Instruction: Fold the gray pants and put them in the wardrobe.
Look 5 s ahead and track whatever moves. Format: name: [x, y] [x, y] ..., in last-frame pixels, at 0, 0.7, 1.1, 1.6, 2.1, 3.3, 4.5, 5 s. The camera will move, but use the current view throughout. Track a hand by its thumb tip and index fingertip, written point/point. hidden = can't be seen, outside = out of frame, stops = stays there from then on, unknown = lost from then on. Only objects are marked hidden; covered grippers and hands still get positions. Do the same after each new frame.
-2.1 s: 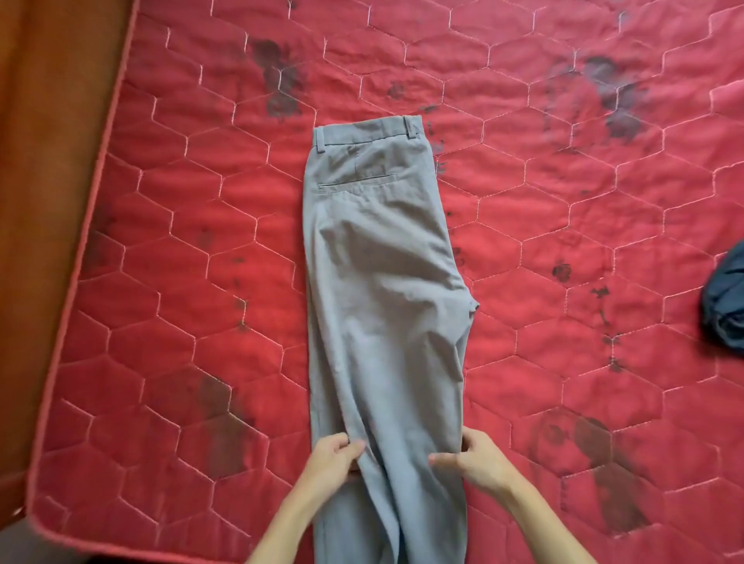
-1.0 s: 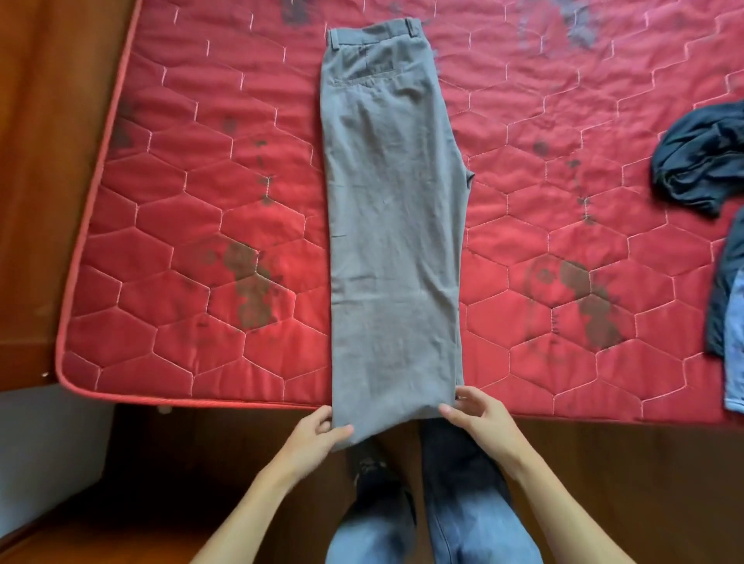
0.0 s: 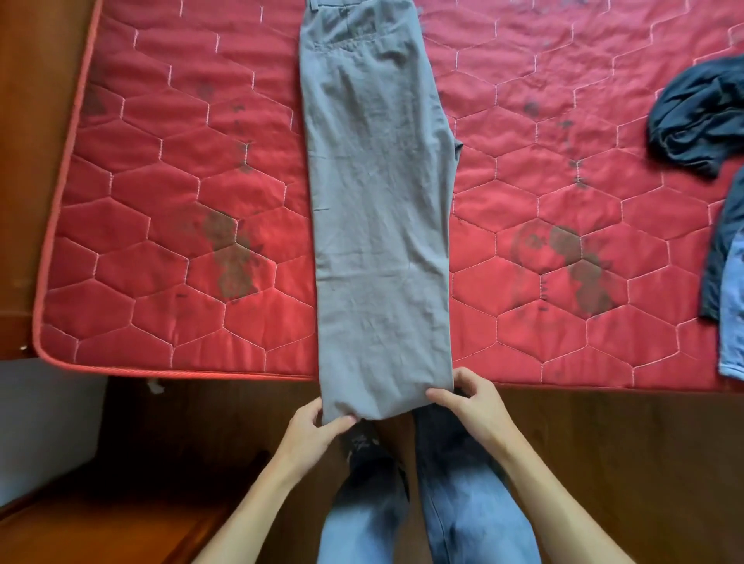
gray pants: [381, 209] [385, 257] [387, 291] [388, 308] [378, 226] [379, 205] [380, 205] [383, 171]
left hand: [353, 417]/[352, 399] [378, 503]/[372, 472] [373, 551]/[380, 514] outside/[348, 537] outside/[339, 492] [329, 364]/[320, 373] [354, 362]/[344, 363] [337, 321]/[324, 296]
right hand: [429, 394]/[437, 390] [455, 482]/[452, 460] [466, 540]/[460, 496] outside [482, 498]/[478, 490] [432, 366]/[441, 381] [432, 344]/[448, 341] [461, 324]/[469, 326]

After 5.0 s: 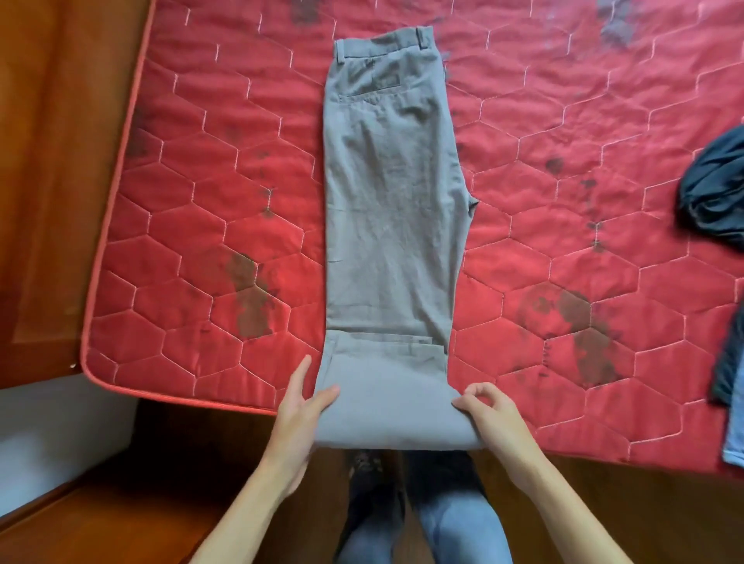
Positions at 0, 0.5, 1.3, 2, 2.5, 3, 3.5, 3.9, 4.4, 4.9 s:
gray pants: [392, 244] [392, 190] [391, 190] [391, 190] [390, 206] [381, 147] [384, 156] [388, 162] [391, 178] [393, 248]
left hand: [336, 390]/[328, 359] [321, 234]/[335, 246] [363, 269]/[349, 236] [337, 292]/[318, 288] [306, 307]/[334, 299] [321, 196]/[325, 187] [336, 168]/[315, 131] [366, 192]/[349, 157] [347, 208]/[322, 192] [318, 250]/[321, 220]
right hand: [454, 400]/[460, 404] [445, 257]/[432, 241] [435, 258]/[459, 226] [434, 308]/[447, 328] [455, 303]/[460, 263] [464, 148]/[444, 171] [430, 165]/[446, 127] [404, 192]/[418, 159] [423, 208]/[447, 202] [452, 245]/[464, 221]

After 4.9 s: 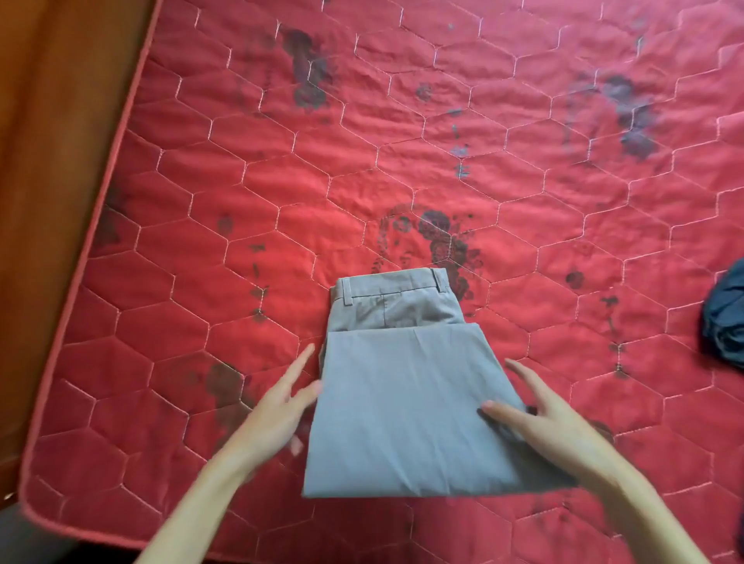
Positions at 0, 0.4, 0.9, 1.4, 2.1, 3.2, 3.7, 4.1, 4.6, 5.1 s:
gray pants: [409, 395] [411, 347] [385, 278] [391, 297] [392, 294] [397, 259] hidden hidden hidden hidden
left hand: [319, 386]/[324, 347] [316, 367]/[332, 330] [329, 269]/[327, 311] [347, 301]/[317, 322] [369, 289]/[343, 256] [303, 274]/[299, 271] unknown
right hand: [479, 404]/[491, 367] [516, 313]/[474, 308] [441, 257]/[445, 274] [439, 294]/[462, 285] [414, 268]/[443, 234] [471, 286]/[469, 272] unknown

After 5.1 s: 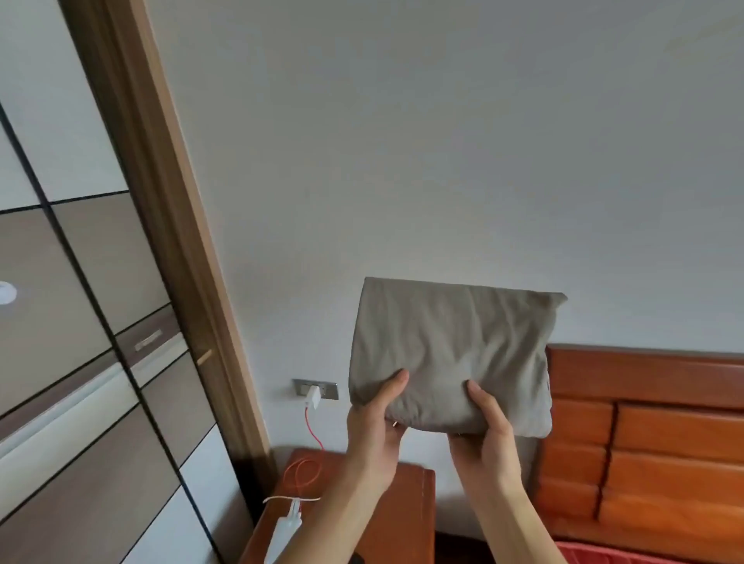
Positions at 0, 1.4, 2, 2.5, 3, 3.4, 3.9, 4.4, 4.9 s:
gray pants: [451, 355] [232, 302] [224, 292] [210, 309] [191, 331] [168, 350] [97, 396] [2, 443] outside
sliding wardrobe door: [122, 279] [118, 257] [105, 265] [91, 268] [68, 283] outside outside outside hidden
left hand: [416, 383]/[404, 370] [186, 299]/[187, 289] [178, 298]/[175, 285] [155, 311]/[151, 298] [121, 346]/[123, 326] [58, 360]/[44, 340] outside outside outside
right hand: [468, 388]/[457, 374] [243, 292]/[250, 289] [229, 287]/[237, 276] [214, 298]/[223, 288] [193, 312]/[204, 302] [166, 329]/[180, 317] [98, 378]/[104, 355] outside/[13, 408] outside

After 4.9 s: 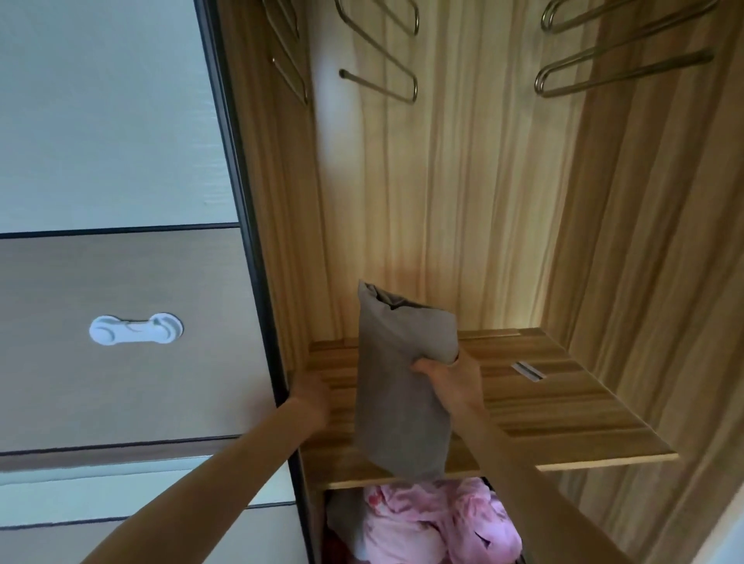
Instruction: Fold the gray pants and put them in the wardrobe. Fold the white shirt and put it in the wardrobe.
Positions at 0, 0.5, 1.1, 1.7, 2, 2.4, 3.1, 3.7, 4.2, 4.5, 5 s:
gray pants: [403, 379] [372, 393] [354, 429] [343, 429] [345, 424] [346, 424] [346, 424] hidden hidden hidden hidden
left hand: [316, 373]/[331, 393] [353, 367]/[317, 382] [323, 448]/[319, 427] [333, 459]/[318, 460] [341, 453]/[326, 429] [331, 465]/[329, 445] outside unknown
right hand: [411, 364]/[423, 350] [392, 360]/[390, 363] [365, 400]/[376, 407] [355, 424]/[359, 406] [356, 422]/[362, 403] [369, 441]/[369, 433] outside unknown

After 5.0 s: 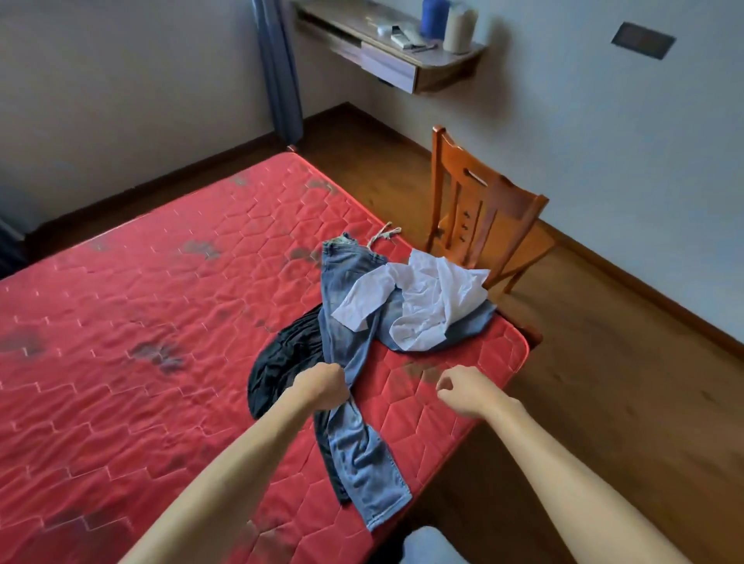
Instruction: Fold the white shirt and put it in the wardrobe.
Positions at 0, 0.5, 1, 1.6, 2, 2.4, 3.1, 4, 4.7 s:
white shirt: [424, 297] [424, 297] [424, 297] [420, 280] [375, 295] [279, 315] [231, 514] outside [168, 478]
left hand: [338, 386]/[328, 395] [401, 343]/[397, 357] [414, 339]/[416, 348] [383, 314]/[383, 306] [286, 274]/[307, 249] [125, 278]/[137, 216] unknown
right hand: [445, 393]/[436, 397] [447, 333]/[440, 338] [429, 321]/[423, 307] [418, 293]/[416, 296] [388, 231]/[388, 236] [286, 145]/[269, 162] unknown

